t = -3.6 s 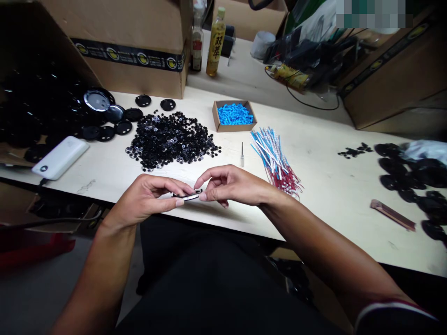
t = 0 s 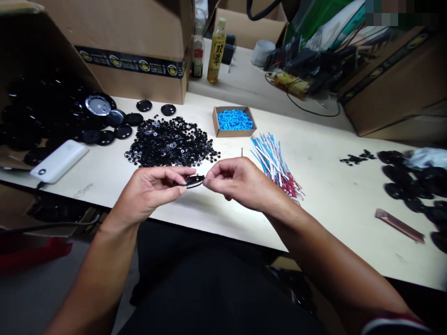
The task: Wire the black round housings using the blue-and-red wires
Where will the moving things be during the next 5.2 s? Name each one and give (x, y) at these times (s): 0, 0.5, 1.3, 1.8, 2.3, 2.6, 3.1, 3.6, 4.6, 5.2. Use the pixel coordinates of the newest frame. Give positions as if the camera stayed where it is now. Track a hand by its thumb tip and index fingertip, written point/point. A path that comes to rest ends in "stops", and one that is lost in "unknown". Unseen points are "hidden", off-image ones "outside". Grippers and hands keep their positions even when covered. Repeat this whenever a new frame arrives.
blue-and-red wire: hidden hidden hidden (225, 183) (210, 173) (209, 173) (210, 172) (211, 172) (213, 171) (218, 174)
left hand: (188, 189)/(186, 186) (186, 196)/(186, 193) (200, 195)/(200, 180) (202, 183)/(197, 181) (199, 182)/(195, 179) (197, 183)/(193, 181) (195, 183)/(191, 181) (193, 185)/(190, 183) stops
right hand: (206, 185)/(206, 188) (203, 192)/(211, 193) (210, 190)/(207, 189) (214, 186)/(208, 180) (214, 182)/(215, 187) (212, 181)/(212, 186) (209, 181)/(210, 187) (203, 182)/(209, 184) (209, 182)/(213, 187) (210, 184)/(221, 188)

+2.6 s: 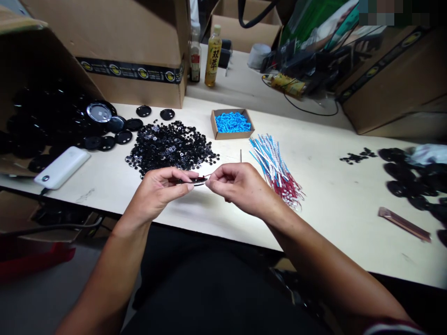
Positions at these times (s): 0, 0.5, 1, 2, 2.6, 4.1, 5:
black round housing: (195, 181) (195, 181) (194, 181) (194, 182) (195, 184) (205, 207) (213, 218)
blue-and-red wire: (207, 176) (208, 175) (209, 175) (211, 173) (215, 177) (219, 206) (213, 209)
left hand: (196, 186)/(191, 184) (193, 186)/(190, 184) (192, 188)/(188, 186) (190, 189)/(187, 186) (191, 191)/(188, 189) (193, 209)/(195, 202) (214, 222)/(207, 217)
right hand: (210, 184)/(211, 189) (207, 184)/(208, 190) (201, 185)/(207, 186) (207, 185)/(211, 189) (208, 186)/(219, 191) (209, 221)/(213, 212) (224, 226)/(222, 212)

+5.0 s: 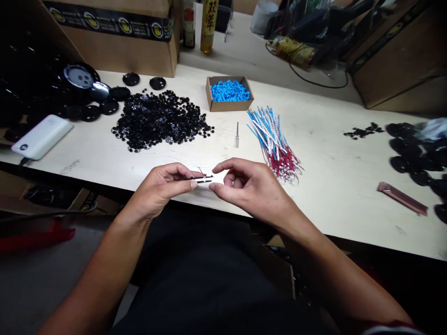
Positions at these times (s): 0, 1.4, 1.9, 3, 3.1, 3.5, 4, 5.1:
black round housing: (200, 181) (198, 180) (200, 184) (205, 201) (206, 199) (208, 199) (206, 189) (204, 194)
blue-and-red wire: (200, 171) (200, 174) (197, 178) (182, 186) (184, 186) (183, 193) (182, 190) (182, 196)
left hand: (201, 183)/(194, 180) (202, 187)/(195, 183) (201, 192)/(193, 187) (199, 206)/(192, 201) (198, 205)/(195, 199) (209, 203)/(202, 200) (208, 195)/(198, 193) (207, 199)/(195, 197)
right hand: (212, 188)/(211, 175) (213, 181)/(216, 186) (213, 186)/(216, 189) (215, 211)/(209, 189) (214, 209)/(210, 198) (222, 207)/(213, 205) (211, 202)/(208, 182) (214, 198)/(202, 189)

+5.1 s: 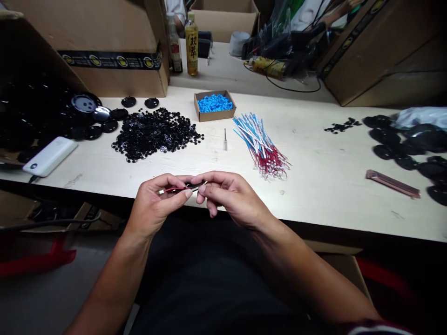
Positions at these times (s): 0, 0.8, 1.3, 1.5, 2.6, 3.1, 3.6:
black round housing: (191, 187) (196, 188) (204, 187) (214, 197) (108, 193) (12, 224) hidden
blue-and-red wire: (172, 190) (181, 193) (186, 207) (203, 218) hidden hidden hidden
left hand: (194, 191)/(185, 191) (200, 195)/(192, 194) (207, 205)/(204, 180) (213, 215)/(215, 166) (113, 194)/(121, 197) (21, 212)/(32, 212) (91, 203)/(102, 203)
right hand: (199, 189)/(190, 183) (205, 194)/(198, 187) (225, 188)/(214, 178) (218, 193)/(217, 200) (192, 169)/(196, 169) (210, 157)/(214, 156) (213, 158)/(217, 156)

